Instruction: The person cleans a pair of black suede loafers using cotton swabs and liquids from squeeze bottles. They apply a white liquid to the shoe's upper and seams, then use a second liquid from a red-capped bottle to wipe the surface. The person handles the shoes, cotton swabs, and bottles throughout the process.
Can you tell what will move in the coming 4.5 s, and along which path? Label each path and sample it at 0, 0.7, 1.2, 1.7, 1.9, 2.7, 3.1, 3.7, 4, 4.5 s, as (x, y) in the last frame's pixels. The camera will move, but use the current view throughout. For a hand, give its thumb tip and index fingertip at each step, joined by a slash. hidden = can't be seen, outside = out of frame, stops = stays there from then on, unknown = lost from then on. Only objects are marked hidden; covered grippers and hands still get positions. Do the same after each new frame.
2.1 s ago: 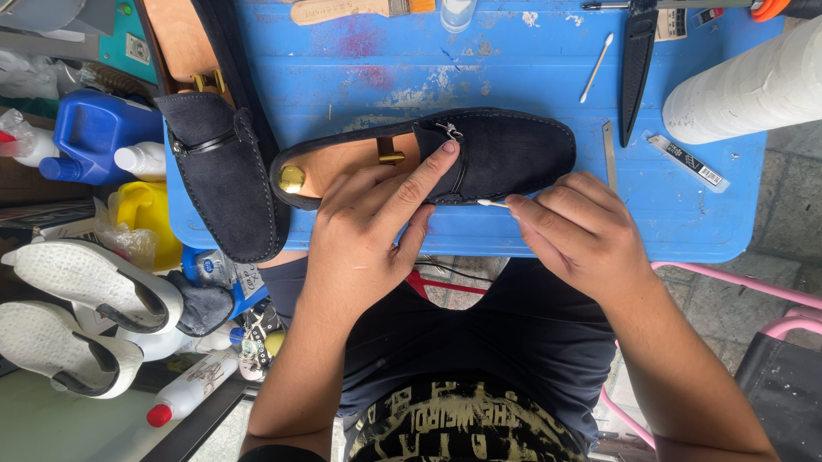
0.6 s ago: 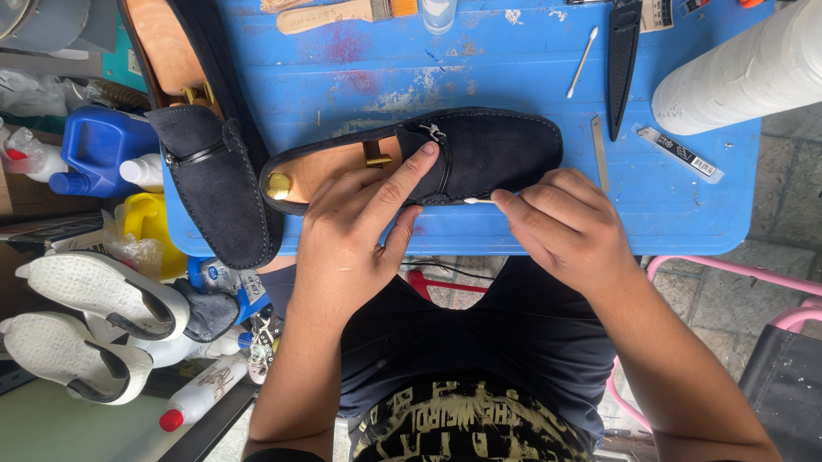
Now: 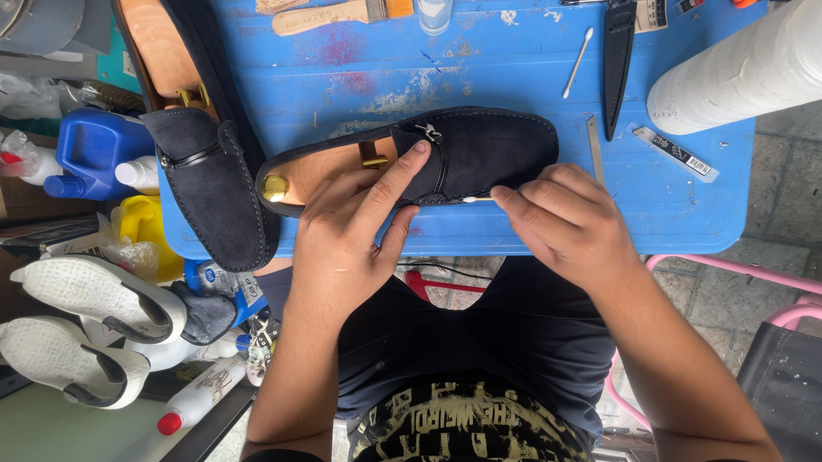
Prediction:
cotton swab: (488, 199) (517, 194) (517, 193) (541, 184) (569, 184) (499, 225) (522, 212) (544, 192) (535, 206) (532, 209)
left hand: (417, 209)/(421, 147) (419, 209)/(418, 147) (417, 210)/(412, 145) (419, 213)/(408, 147) (420, 218)/(406, 151) (411, 226)/(401, 163) (419, 224)/(403, 163) (458, 204)/(392, 153) stops
right hand: (502, 207)/(497, 194) (530, 206)/(523, 190) (532, 203)/(527, 191) (551, 188)/(551, 181) (571, 185)/(572, 180) (491, 230)/(474, 195) (490, 212)/(495, 184) (499, 197)/(507, 177) (495, 201)/(499, 183) (497, 205)/(501, 188)

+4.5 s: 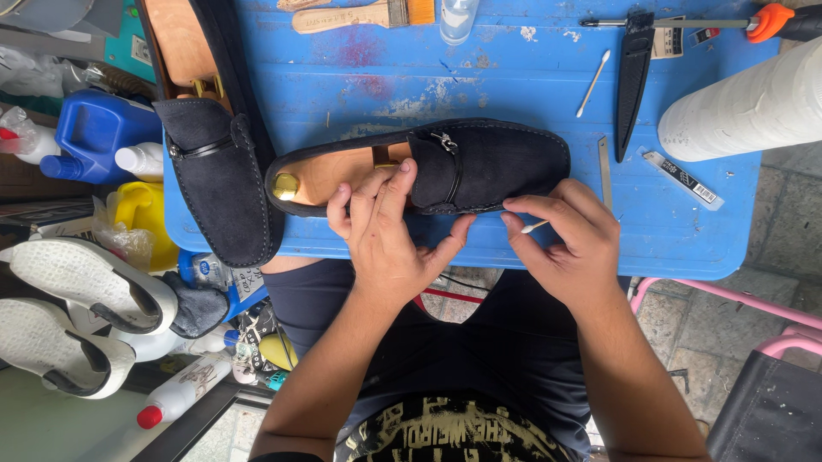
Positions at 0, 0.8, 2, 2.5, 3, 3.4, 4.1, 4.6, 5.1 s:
black suede loafer with shoe tree: (417, 167) (412, 171) (419, 167) (416, 169) (413, 168) (413, 169) (416, 170) (389, 149) (388, 147)
cotton swab: (541, 223) (603, 141) hidden (553, 150) stops
thin metal blade: (605, 172) (605, 172) (605, 172) (605, 174) (606, 181) (612, 172) (552, 190) (538, 161) (486, 155)
left hand: (469, 216)/(402, 164) (383, 226)/(393, 115) (395, 222)/(403, 121) (397, 229)/(387, 130) (411, 229)/(367, 129) (419, 232)/(433, 161) (422, 247)/(438, 179) (422, 241)/(400, 144) (411, 235)/(399, 147)
right hand: (506, 218)/(512, 201) (600, 175)/(606, 175) (514, 236)/(492, 214) (601, 194)/(616, 174) (617, 193)/(631, 173) (624, 185)/(625, 172) (547, 193)/(547, 177) (531, 170)/(564, 124) (495, 164)/(515, 168)

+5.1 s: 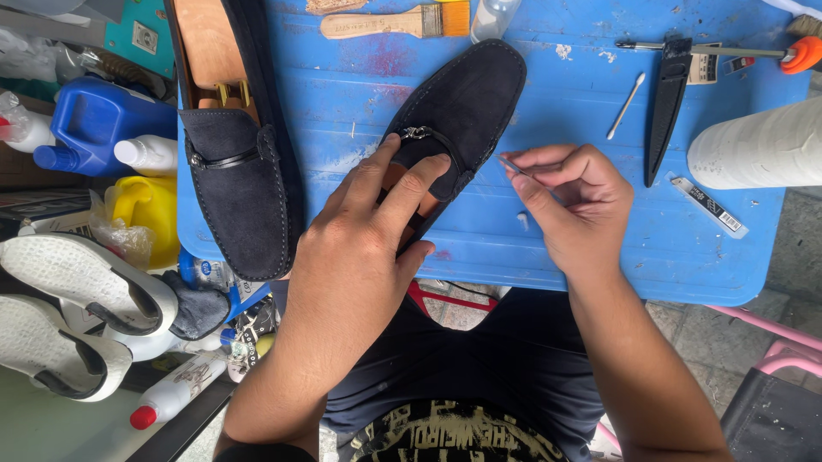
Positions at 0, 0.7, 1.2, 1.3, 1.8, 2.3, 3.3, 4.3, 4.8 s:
thin metal blade: (524, 173) (517, 153) (520, 170) stops
right hand: (521, 179)/(543, 184) (513, 156)/(520, 144) (501, 165)/(508, 159) (502, 165)/(508, 160) (502, 166)/(506, 162) stops

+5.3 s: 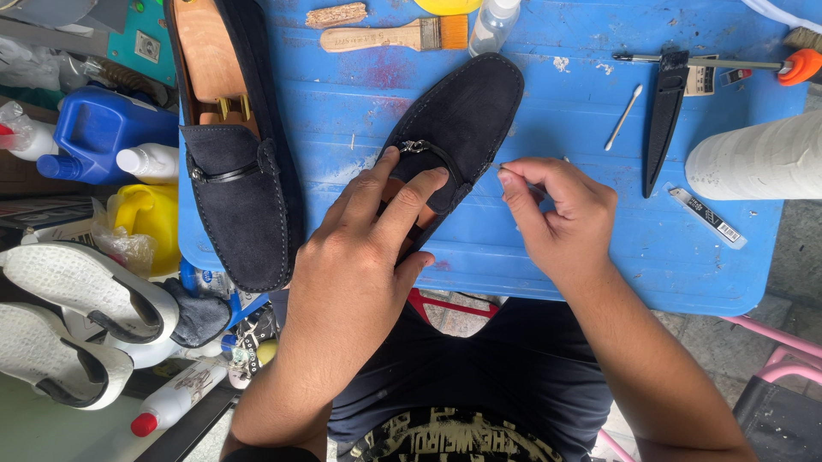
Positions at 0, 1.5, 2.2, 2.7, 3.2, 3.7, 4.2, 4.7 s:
black suede loafer with shoe tree: (417, 171) (439, 182) (439, 163) (434, 165) (454, 169) stops
cotton swab: (623, 118) (623, 118) (623, 118) (603, 103) (611, 240) (577, 272) (573, 279) (569, 280)
thin metal blade: (519, 178) hidden (621, 236) stops
translucent white squeeze bottle: (767, 158) (767, 158) (767, 158) (767, 158) (767, 158) outside outside outside
left hand: (435, 258)/(435, 175) (400, 228)/(470, 190) (457, 243)/(480, 159) (466, 245)/(455, 167) (616, 258)/(618, 233) (585, 277)/(588, 260) (578, 288)/(582, 267) (574, 287)/(580, 269)
right hand: (501, 175)/(505, 174) (556, 264)/(567, 235) (557, 211)/(574, 172) (605, 116)/(613, 102) (609, 261)/(653, 264) (737, 166)/outside (752, 208)/(782, 186) (754, 202)/(753, 200)

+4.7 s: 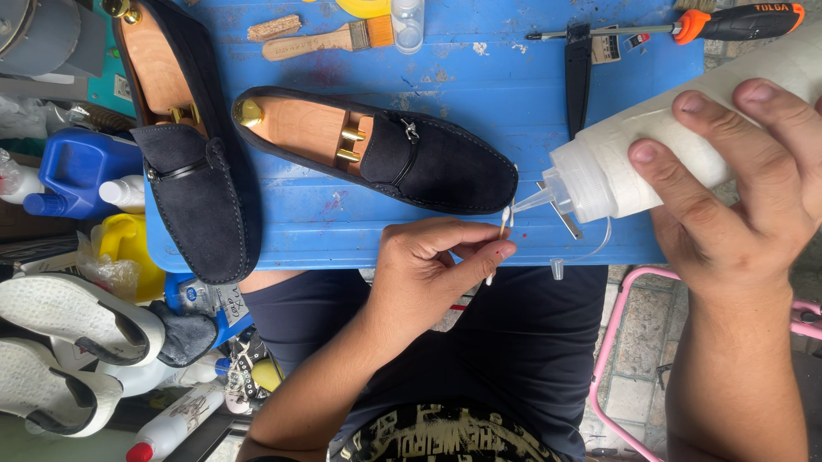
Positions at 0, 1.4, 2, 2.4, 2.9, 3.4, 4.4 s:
cotton swab: (498, 245) (395, 245) (464, 256) (484, 223) (462, 215) stops
translucent white squeeze bottle: (687, 139) (704, 69) (668, 92) stops
left hand: (503, 251)/(507, 235) (400, 250)/(398, 232) (464, 262)/(459, 249) (425, 235)/(419, 221) (420, 220)/(414, 214) (416, 243)/(425, 213) (418, 232)/(424, 210)
right hand: (644, 155)/(633, 150) (679, 90)/(731, 43) (472, 285)/(497, 251) (487, 227)/(492, 213) (478, 218)/(476, 207) stops

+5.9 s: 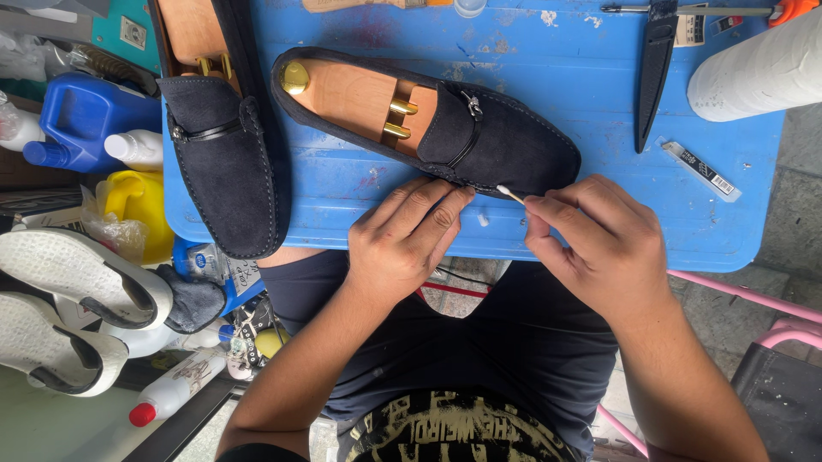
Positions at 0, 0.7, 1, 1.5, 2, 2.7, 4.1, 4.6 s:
cotton swab: (521, 201) (513, 205) (521, 206) (520, 208) (518, 207) (518, 206) (488, 203) (492, 205)
left hand: (457, 213)/(468, 187) (459, 214)/(470, 187) (458, 213)/(471, 187) (458, 212)/(471, 188) (459, 211)/(471, 187) (460, 214)/(471, 190) (414, 215)/(417, 209) (404, 205)/(412, 201)
right hand: (527, 214)/(533, 202) (519, 219)/(525, 209) (524, 219)/(534, 208) (521, 219)/(530, 206) (515, 217)/(529, 208) (517, 217)/(530, 206) (489, 212)/(500, 199) (497, 213)/(503, 204)

